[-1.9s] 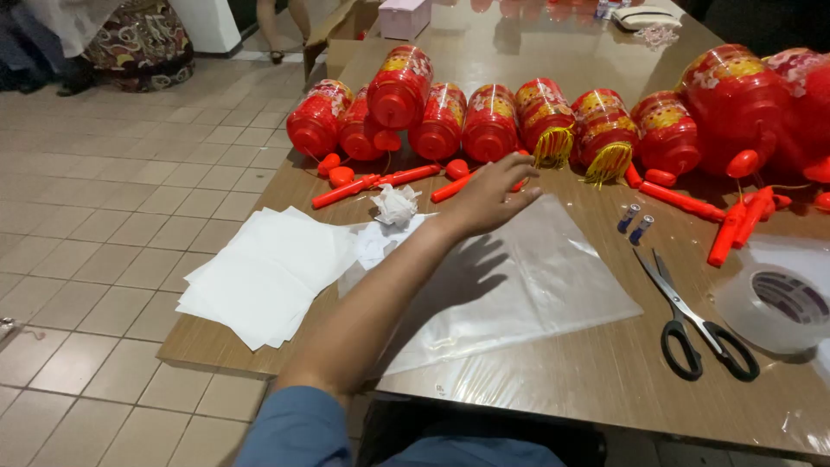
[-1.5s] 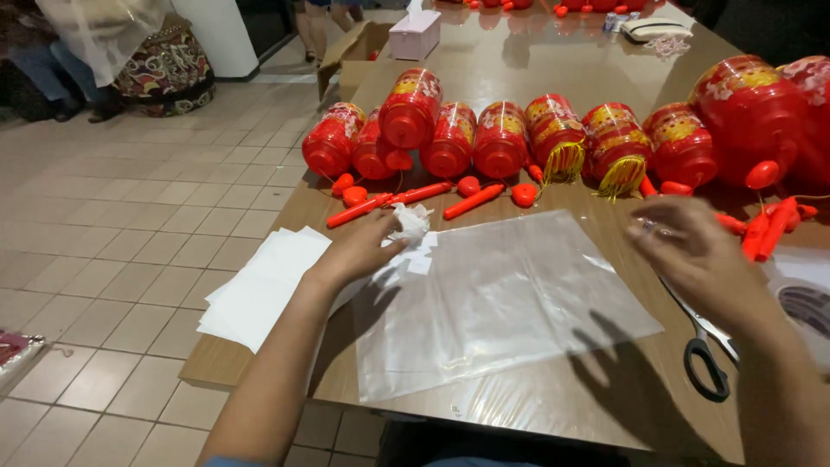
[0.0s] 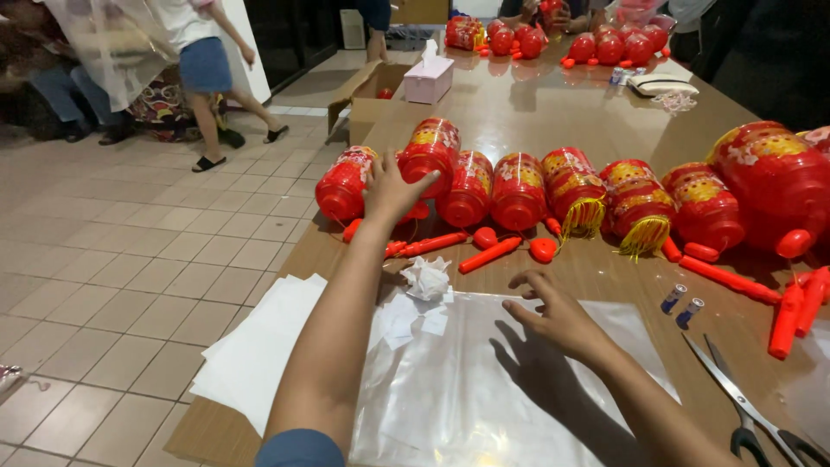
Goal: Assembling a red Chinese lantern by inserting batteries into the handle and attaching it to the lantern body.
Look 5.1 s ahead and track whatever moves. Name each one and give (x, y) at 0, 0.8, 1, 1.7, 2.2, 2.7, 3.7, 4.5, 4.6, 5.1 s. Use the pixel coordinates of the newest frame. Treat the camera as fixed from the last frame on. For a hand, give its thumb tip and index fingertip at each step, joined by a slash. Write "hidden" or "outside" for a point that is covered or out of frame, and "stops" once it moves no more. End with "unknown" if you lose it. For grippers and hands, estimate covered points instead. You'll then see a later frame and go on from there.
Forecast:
red lantern with floral print: (429, 156) (458, 117) (483, 76) (603, 116) (445, 218) (490, 301) (493, 282) stops
red handle battery tube: (361, 264) (361, 264) (416, 251) (469, 430) (598, 368) (560, 346) (533, 345) stops
red handle cap with cord: (396, 246) (422, 230) (431, 224) (520, 410) (551, 334) (512, 366) hidden (503, 342) stops
left hand: (438, 171)/(392, 150) (472, 126)/(419, 120) (473, 80)/(433, 80) (501, 99)/(578, 74) (439, 243)/(399, 235) (484, 330)/(453, 277) (505, 364)/(510, 346) (512, 365)/(506, 341) stops
right hand: (508, 306)/(511, 285) (556, 306)/(558, 284) (561, 297)/(560, 282) (492, 403)/(478, 336) (561, 366)/(553, 354) (597, 355)/(588, 341) (532, 366)/(529, 334) (525, 375)/(516, 354) stops

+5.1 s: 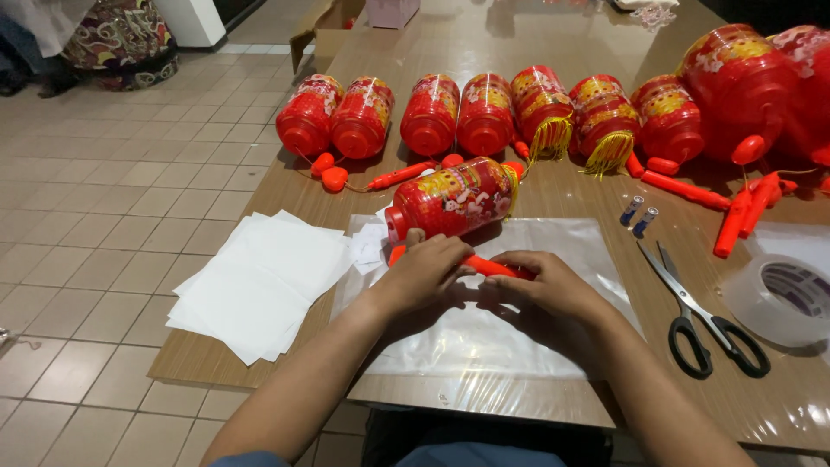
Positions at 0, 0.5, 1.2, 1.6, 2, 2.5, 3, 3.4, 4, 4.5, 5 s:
red handle battery tube: (498, 270) (502, 269) (502, 264) (523, 235) (499, 274) (515, 272) (507, 276) (505, 284) (504, 284) (502, 287) (510, 276)
red handle cap with cord: (472, 261) (472, 261) (469, 261) (462, 287) hidden hidden hidden hidden hidden hidden hidden
blue AA battery: (630, 210) (630, 210) (630, 210) (630, 210) (630, 210) (628, 210) (613, 184) (514, 257) (517, 264) hidden hidden
blue AA battery: (645, 222) (645, 222) (645, 222) (645, 222) (645, 222) (640, 223) (629, 198) (550, 244) (555, 244) (542, 249) (569, 232)
left hand: (474, 273)/(470, 258) (473, 271)/(468, 260) (471, 255)/(456, 266) (471, 271)/(465, 251) (498, 283)/(506, 254) (524, 275)/(527, 260) (520, 275)/(522, 265) (519, 283)/(516, 268) (515, 287)/(520, 265) stops
right hand: (484, 285)/(478, 269) (491, 284)/(486, 264) (498, 278)/(493, 255) (510, 257)/(509, 231) (495, 296)/(484, 264) (617, 199)/(651, 188) (602, 181)/(612, 194) (514, 251)/(516, 243) (513, 254)/(518, 249) (505, 261)/(510, 246) (524, 249)/(530, 242)

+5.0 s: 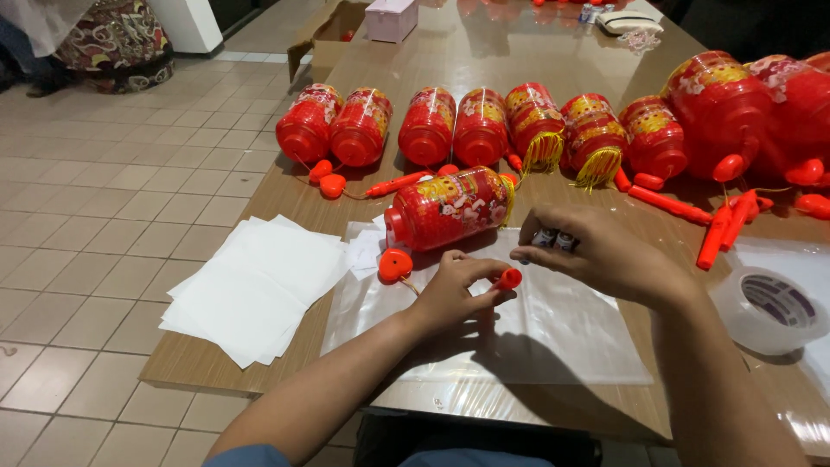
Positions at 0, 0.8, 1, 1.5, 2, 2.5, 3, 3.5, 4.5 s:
red handle battery tube: (504, 284) (490, 288) (497, 278) (501, 279) (498, 289) (497, 289) (492, 272) (524, 272) (540, 266)
red handle cap with cord: hidden hidden hidden hidden hidden hidden hidden (440, 316) (465, 275)
blue AA battery: (563, 241) (544, 271) (539, 267) (533, 247) (523, 252) (506, 252) (493, 251) (520, 237) (532, 226)
left hand: (505, 294)/(513, 272) (509, 292)/(511, 266) (510, 286)/(506, 269) (511, 291)/(504, 273) (514, 299)/(501, 280) (510, 296)/(501, 275) (503, 285)/(495, 257) (466, 309)/(465, 282) (466, 290)/(473, 270)
right hand: (519, 257)/(524, 251) (505, 282)/(501, 264) (504, 283)/(498, 251) (491, 251)/(492, 233) (483, 252)/(481, 244) (484, 247)/(474, 234) (486, 298)/(473, 279) (533, 251)/(503, 286) (547, 246)/(523, 272)

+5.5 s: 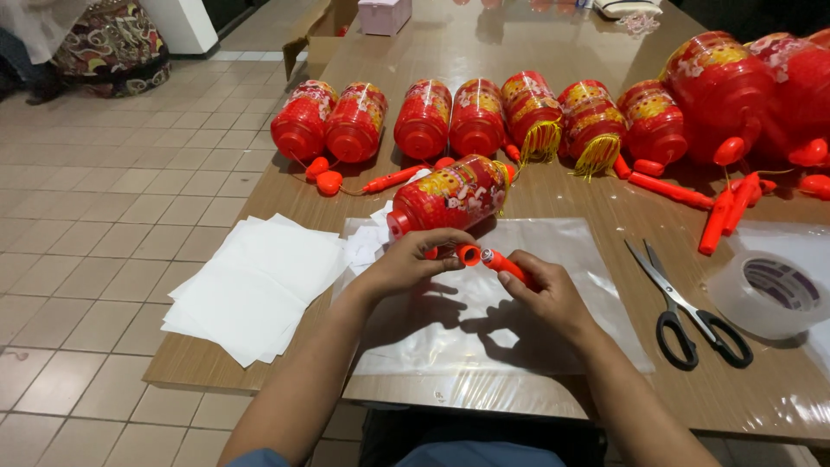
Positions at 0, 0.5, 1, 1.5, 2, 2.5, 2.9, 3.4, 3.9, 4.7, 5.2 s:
red handle cap with cord: (466, 256) (464, 254) (461, 253) (457, 244) (461, 258) (491, 319) (490, 311) (493, 308) (492, 348) (490, 302) (477, 252)
crumpled white tissue: hidden hidden hidden (414, 187) (414, 187) (414, 187) (414, 187) (414, 187) (394, 199) (538, 124) (551, 220)
left hand: (465, 264)/(478, 241) (463, 264)/(477, 240) (462, 265)/(474, 244) (457, 252)/(470, 227) (462, 266)/(481, 242) (494, 332)/(519, 316) (490, 322)/(515, 305) (489, 318)/(514, 301) (478, 354)/(495, 345) (479, 311)/(503, 298) (473, 265)/(485, 240)
right hand: (499, 273)/(501, 281) (497, 275)/(498, 280) (490, 281)/(496, 263) (500, 274)/(508, 264) (501, 291)/(501, 270) (503, 293)/(507, 270) (505, 294)/(508, 264) (469, 213)/(475, 198) (401, 203)/(395, 183) (546, 97)/(551, 78) (555, 205)/(557, 196)

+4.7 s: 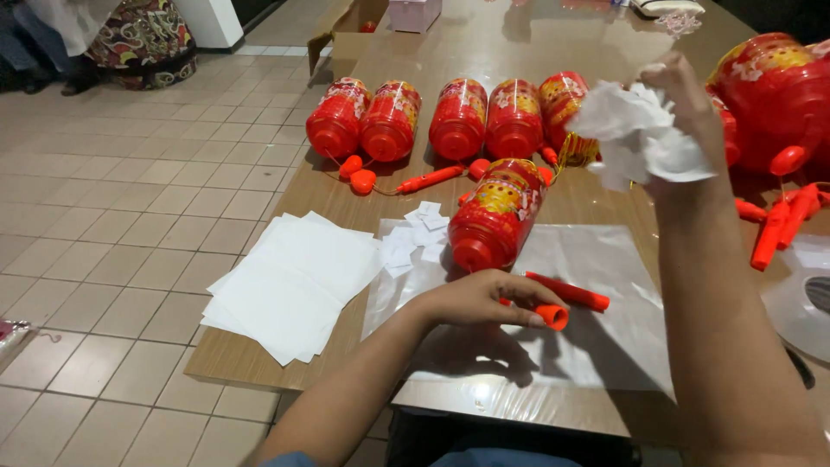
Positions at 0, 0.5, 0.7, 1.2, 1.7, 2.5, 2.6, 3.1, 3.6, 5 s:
red handle battery tube: (568, 292) (568, 292) (568, 292) (568, 292) (568, 292) (568, 292) (568, 292) (568, 292) (568, 292) (556, 267)
red handle cap with cord: (550, 315) (534, 261) (531, 257) (525, 253) (530, 262) (529, 263) (535, 267) (539, 268) (531, 252) (513, 258)
crumpled white tissue: (638, 134) (620, 233) (620, 246) (545, 286) (544, 289) (544, 306) (549, 311) (554, 310) (605, 258) (647, 235)
left hand: (539, 325)/(564, 311) (530, 275)/(542, 249) (527, 269)/(535, 243) (528, 266)/(536, 237) (531, 275)/(542, 252) (532, 273)/(545, 251) (533, 274)/(546, 254) (536, 273)/(552, 253) (528, 261)/(541, 239) (521, 255)/(516, 252)
right hand: (627, 103)/(637, 83) (615, 215)/(617, 206) (610, 213)/(598, 210) (557, 266)/(542, 245) (545, 266)/(556, 265) (538, 269)/(553, 267) (542, 269)/(557, 269) (547, 273)/(563, 270) (597, 224)/(615, 214) (544, 280)/(544, 253)

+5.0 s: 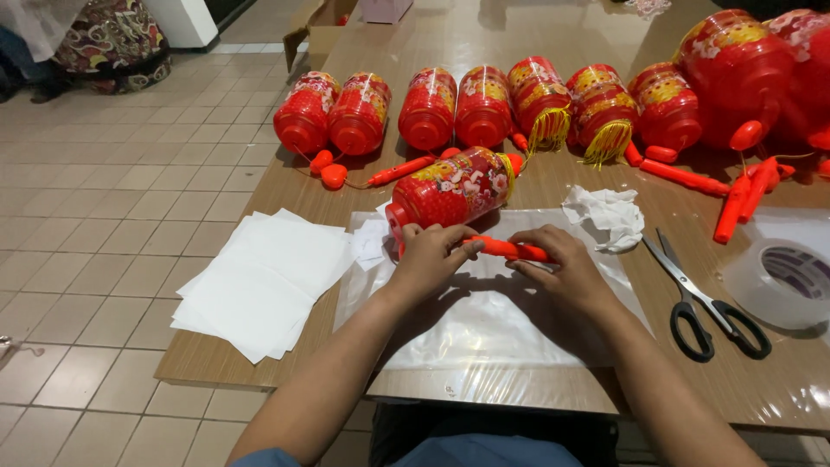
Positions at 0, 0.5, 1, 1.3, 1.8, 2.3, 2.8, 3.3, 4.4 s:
red handle battery tube: (519, 250) (518, 250) (518, 255) (515, 256) (513, 260) (519, 270) (519, 263) (518, 265) (534, 262)
left hand: (484, 240)/(480, 238) (482, 237)/(476, 255) (485, 246)/(481, 260) (484, 242)/(482, 261) (484, 248)/(482, 252) (487, 267)/(488, 247) (483, 263)/(485, 243) (485, 262)/(486, 243) (487, 254)/(485, 239)
right hand: (511, 265)/(509, 238) (513, 267)/(510, 240) (513, 269)/(508, 246) (513, 268)/(506, 247) (506, 272)/(504, 249) (511, 285)/(506, 267) (520, 268)/(516, 265) (526, 259)/(518, 275) (523, 269)/(522, 253)

